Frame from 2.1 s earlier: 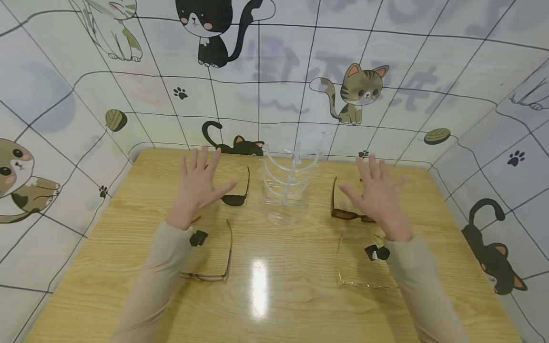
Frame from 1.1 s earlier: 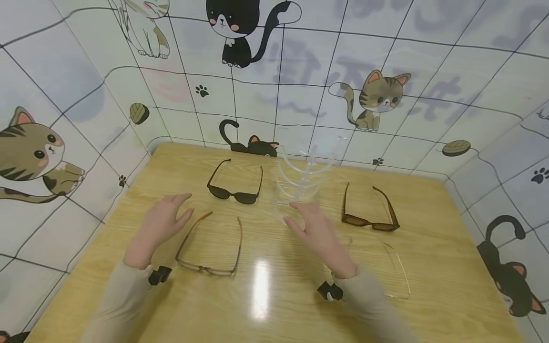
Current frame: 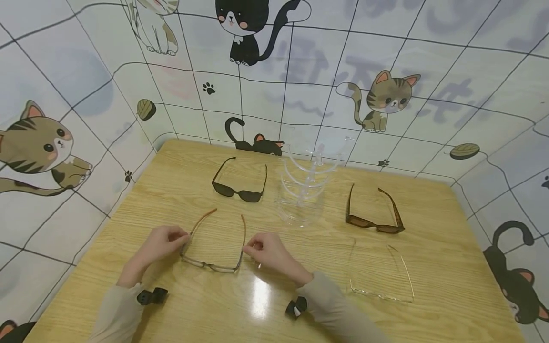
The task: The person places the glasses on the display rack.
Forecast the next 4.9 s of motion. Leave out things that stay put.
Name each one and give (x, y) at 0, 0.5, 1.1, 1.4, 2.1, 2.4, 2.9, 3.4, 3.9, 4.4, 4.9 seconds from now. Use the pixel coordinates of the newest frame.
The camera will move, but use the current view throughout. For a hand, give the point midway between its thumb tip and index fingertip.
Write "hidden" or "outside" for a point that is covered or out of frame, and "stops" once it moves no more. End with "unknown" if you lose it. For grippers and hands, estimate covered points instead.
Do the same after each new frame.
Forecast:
thin gray-framed eyeglasses with orange temple tips: (208, 265) (209, 266) (217, 265) (231, 262) (267, 253) (279, 248) (292, 235) (300, 216) (303, 204) stops
left hand: (193, 238) (194, 240) (201, 241) (213, 236) (246, 226) (259, 221) (271, 211) (278, 195) (282, 184) stops
right hand: (247, 250) (244, 261) (253, 259) (266, 257) (303, 248) (315, 243) (326, 229) (333, 209) (334, 197) stops

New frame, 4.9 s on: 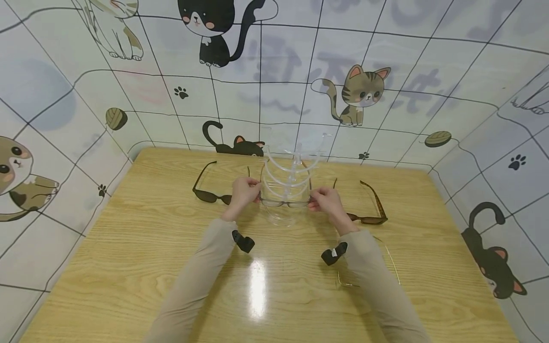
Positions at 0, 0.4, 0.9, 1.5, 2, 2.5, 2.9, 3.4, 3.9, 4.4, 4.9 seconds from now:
black sunglasses: (219, 196) (219, 196) (219, 196) (219, 196) (219, 196) (219, 196) (219, 196) (219, 196) (213, 199) (206, 197) (201, 198)
left hand: (265, 184) (264, 183) (264, 183) (239, 186) (208, 190) (189, 185) (192, 182) (197, 181) (192, 183) (184, 183) (177, 182)
right hand: (314, 193) (314, 191) (314, 191) (314, 200) (284, 210) (254, 208) (242, 199) (242, 195) (239, 192) (239, 188) (237, 186)

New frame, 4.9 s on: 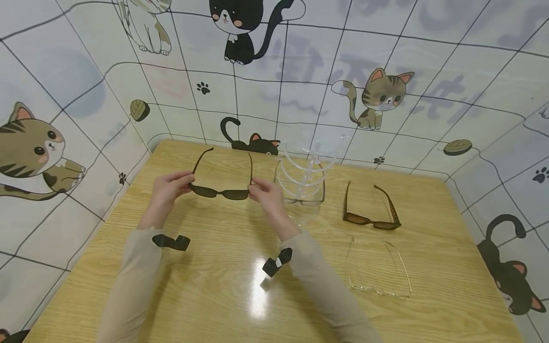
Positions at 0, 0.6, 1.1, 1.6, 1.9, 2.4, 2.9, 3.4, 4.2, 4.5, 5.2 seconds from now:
black sunglasses: (219, 192) (228, 204) (243, 214) (257, 224) (268, 229) (285, 228) (289, 234) (298, 219) (304, 193) (303, 188) (303, 188)
left hand: (196, 175) (201, 185) (213, 196) (228, 203) (240, 206) (259, 202) (264, 204) (273, 192) (279, 172) stops
right hand: (253, 183) (265, 190) (282, 198) (298, 210) (310, 216) (327, 219) (330, 226) (337, 211) (339, 181) stops

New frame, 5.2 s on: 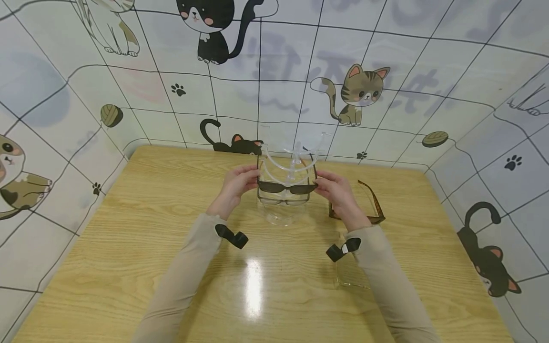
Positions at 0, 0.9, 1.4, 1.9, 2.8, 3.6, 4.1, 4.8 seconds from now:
gold wire-framed eyeglasses: (366, 286) (366, 286) (366, 286) (366, 286) (366, 286) (368, 285) (369, 286) (369, 275)
left hand: (263, 169) (256, 172) (263, 194) (289, 220) (333, 254) (344, 265) (345, 266) (343, 251)
right hand: (320, 176) (325, 183) (335, 199) (356, 220) (402, 255) (400, 266) (399, 268) (402, 256)

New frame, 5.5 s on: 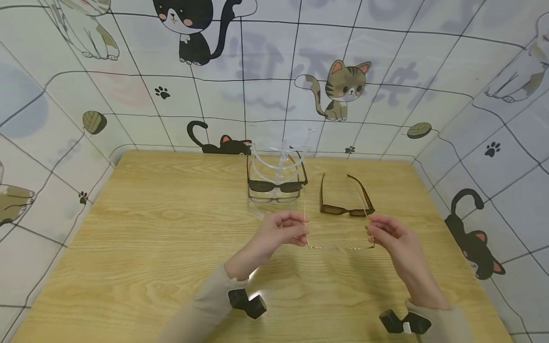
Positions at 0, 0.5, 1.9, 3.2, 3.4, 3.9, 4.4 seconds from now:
gold wire-framed eyeglasses: (341, 249) (319, 233) (284, 184) (280, 172) stops
left hand: (311, 227) (290, 214) (255, 167) (255, 157) (254, 157) (252, 159) (253, 177)
right hand: (371, 222) (352, 206) (316, 162) (312, 156) (312, 156) (313, 157) (326, 174)

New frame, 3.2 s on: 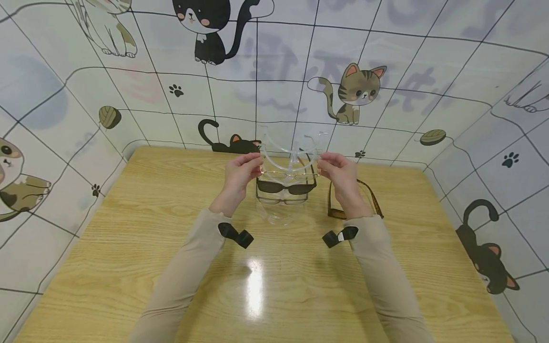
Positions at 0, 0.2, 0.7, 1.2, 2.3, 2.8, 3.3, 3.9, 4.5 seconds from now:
left hand: (265, 157) (265, 158) (263, 159) (263, 178) (312, 203) (332, 207) (337, 203) stops
right hand: (323, 158) (323, 159) (324, 159) (336, 177) (368, 203) (380, 208) (391, 207) (388, 205) (386, 206)

